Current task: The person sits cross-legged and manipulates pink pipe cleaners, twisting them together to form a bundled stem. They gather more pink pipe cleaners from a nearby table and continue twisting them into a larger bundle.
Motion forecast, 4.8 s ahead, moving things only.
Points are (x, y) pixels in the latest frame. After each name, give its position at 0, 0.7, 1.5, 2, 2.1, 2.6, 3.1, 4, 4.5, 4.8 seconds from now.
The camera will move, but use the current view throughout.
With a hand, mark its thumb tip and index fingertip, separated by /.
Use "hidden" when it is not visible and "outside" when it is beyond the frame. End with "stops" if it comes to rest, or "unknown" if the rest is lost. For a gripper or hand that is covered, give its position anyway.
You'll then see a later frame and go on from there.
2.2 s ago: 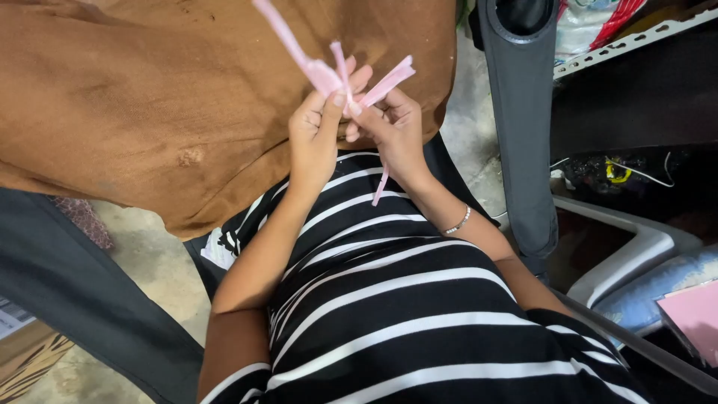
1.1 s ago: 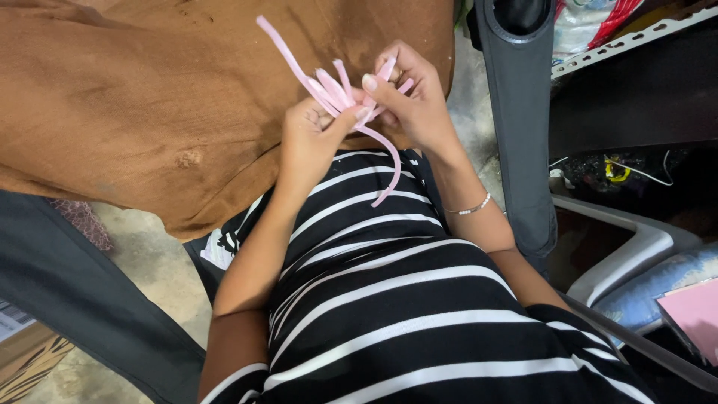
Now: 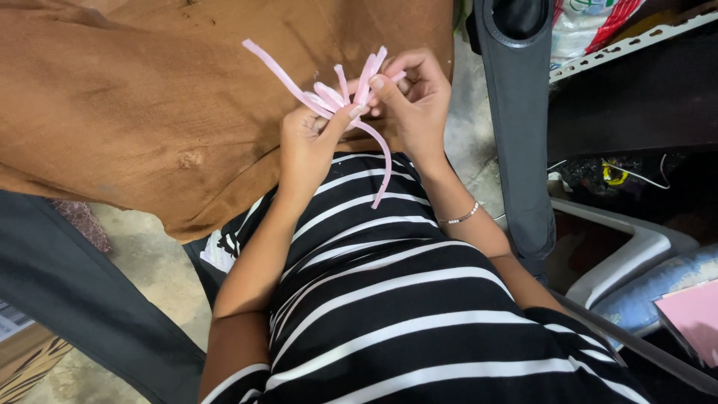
pink pipe cleaner bundle (petal): (348, 101) (346, 100) (351, 99) (351, 101) (350, 96) (368, 66) (372, 68) (368, 80) (342, 55) (350, 64)
left hand: (357, 107)/(365, 86) (359, 114)/(356, 131) (364, 120)/(367, 109) (367, 121)/(370, 122) (368, 119)/(368, 121) (356, 79)/(362, 62) (363, 66)/(353, 57) (367, 117)/(379, 100) (352, 81)/(349, 69) (363, 90)/(364, 83)
right hand: (372, 77)/(390, 77) (362, 95)/(351, 86) (363, 82)/(364, 80) (351, 95)/(352, 96) (344, 96)/(354, 93) (362, 45)/(373, 55) (373, 45)/(379, 59) (359, 65)/(356, 69) (377, 68)/(382, 42) (372, 63)/(380, 39)

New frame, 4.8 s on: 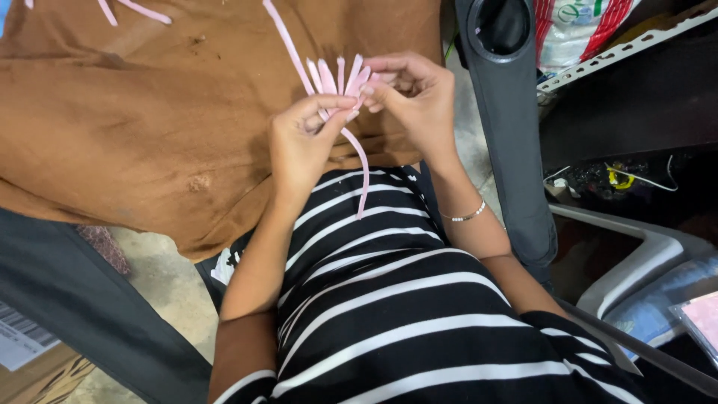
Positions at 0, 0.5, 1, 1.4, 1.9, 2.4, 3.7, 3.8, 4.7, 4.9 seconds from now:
pink pipe cleaner bundle (petal): (339, 88) (348, 106) (354, 105) (365, 108) (372, 132) (346, 115) (290, 70) (309, 88) (351, 127) (355, 136)
left hand: (353, 110)/(353, 104) (359, 129)/(367, 116) (369, 129)/(381, 103) (377, 138)/(390, 112) (379, 163)/(390, 137) (359, 141)/(369, 121) (318, 96)/(315, 66) (330, 115)/(335, 95) (364, 161)/(371, 129) (368, 167)/(379, 128)
right hand: (359, 86)/(365, 64) (362, 95)/(352, 73) (363, 73)/(360, 68) (339, 73)/(332, 71) outside/(405, 17) (349, 95)/(345, 92) (340, 140)/(334, 138) (349, 114)/(344, 119) (364, 110)/(358, 104) (370, 117)/(370, 108)

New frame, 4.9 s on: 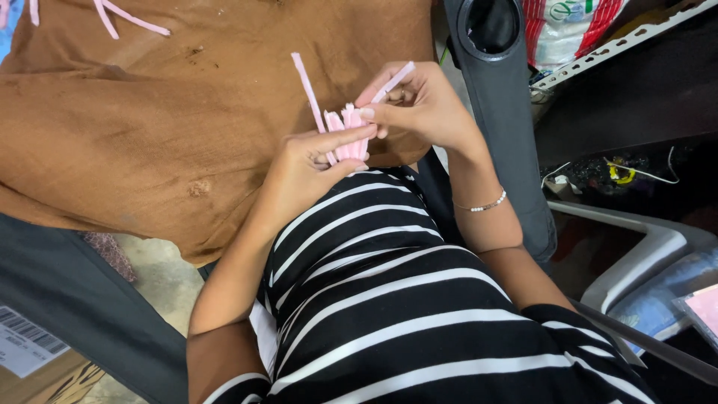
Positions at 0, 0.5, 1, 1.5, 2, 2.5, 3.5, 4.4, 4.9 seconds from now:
pink pipe cleaner bundle (petal): (348, 135) (375, 175) (352, 136) (363, 155) (362, 145) (347, 140) (361, 182) (351, 154) (344, 129)
left hand: (362, 165)/(371, 126) (393, 208)/(407, 171) (370, 161)/(386, 129) (368, 176)/(388, 147) (362, 172)/(383, 142) (360, 163)/(372, 126) (368, 208)/(392, 176) (356, 137)/(351, 118) (362, 131)/(359, 112)
right hand: (361, 116)/(361, 108) (395, 170)/(357, 145) (360, 111)/(351, 94) (345, 131)/(329, 115) (340, 114)/(343, 115) (364, 122)/(361, 105) (367, 170)/(361, 158) (358, 138)/(359, 132) (361, 121)/(360, 116)

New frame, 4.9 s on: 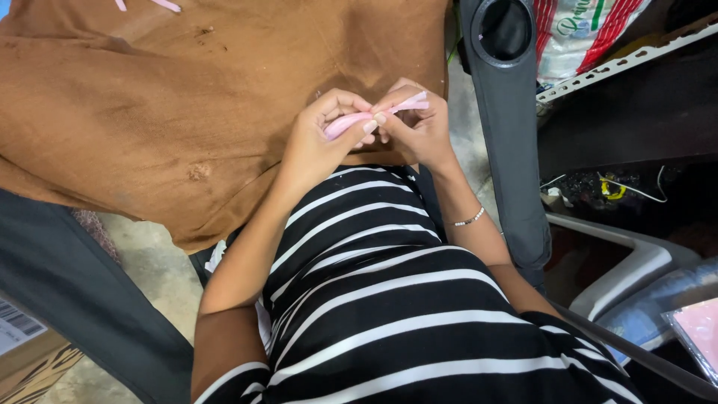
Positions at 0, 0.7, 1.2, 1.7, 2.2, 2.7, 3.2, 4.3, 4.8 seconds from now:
pink pipe cleaner bundle (petal): (356, 121) (361, 126) (339, 101) (368, 118) (363, 135) (337, 116) (368, 121) (343, 116) (351, 117)
left hand: (374, 125)/(373, 105) (370, 127)/(372, 120) (348, 97)/(350, 86) (374, 111)/(383, 117) (370, 135)/(379, 135) (347, 109)/(352, 103) (371, 120)/(380, 115) (344, 95)/(353, 91) (353, 111)/(357, 110)
right hand: (373, 114)/(372, 110) (387, 108)/(384, 106) (374, 95)/(369, 97) (383, 108)/(385, 113) (374, 114)/(378, 119) (347, 102)/(343, 106) (382, 111)/(388, 110) (354, 98)/(349, 103) (363, 108)/(358, 95)

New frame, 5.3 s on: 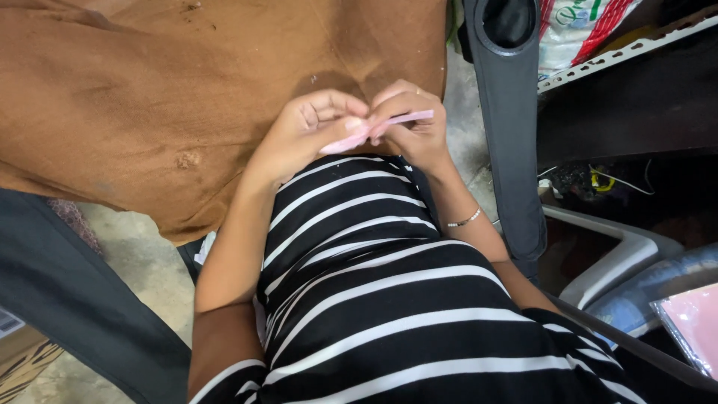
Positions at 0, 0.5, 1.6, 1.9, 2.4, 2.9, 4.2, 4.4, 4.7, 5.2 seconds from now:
pink pipe cleaner bundle (petal): (355, 137) (343, 101) (350, 117) (355, 121) (358, 118) (355, 116) (359, 127) (357, 107) (357, 116) (361, 119)
left hand: (359, 121)/(365, 107) (352, 107)/(347, 67) (350, 109)/(362, 91) (359, 115)/(371, 91) (347, 114)/(372, 78) (341, 105)/(352, 80) (369, 138)/(373, 128) (362, 120)/(368, 117) (352, 110)/(368, 118) (360, 113)/(373, 124)
right hand: (364, 127)/(372, 126) (354, 135)/(361, 130) (344, 133)/(348, 125) (351, 127)/(355, 114) (360, 109)/(360, 105) (361, 103)/(364, 96) (349, 113)/(352, 103) (358, 107)/(360, 93) (364, 104)/(361, 102) (362, 102)/(357, 93)

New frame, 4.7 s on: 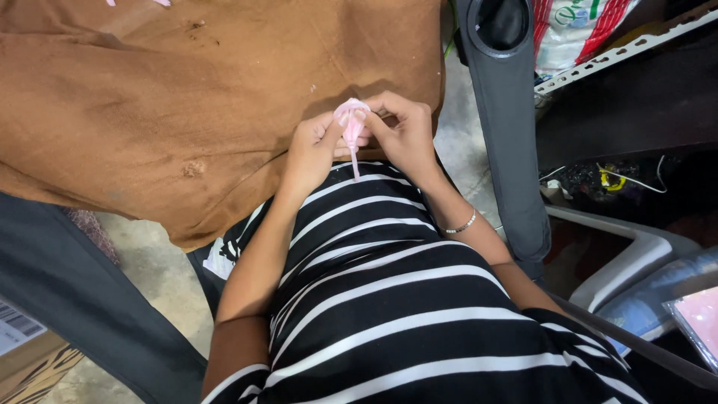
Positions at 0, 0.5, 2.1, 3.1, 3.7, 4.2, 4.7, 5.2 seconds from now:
left hand: (347, 115)/(363, 123) (355, 118)/(368, 128) outside outside outside outside outside outside
right hand: (358, 110)/(355, 107) (356, 107)/(350, 99) (339, 126)/(290, 97) outside outside outside outside outside

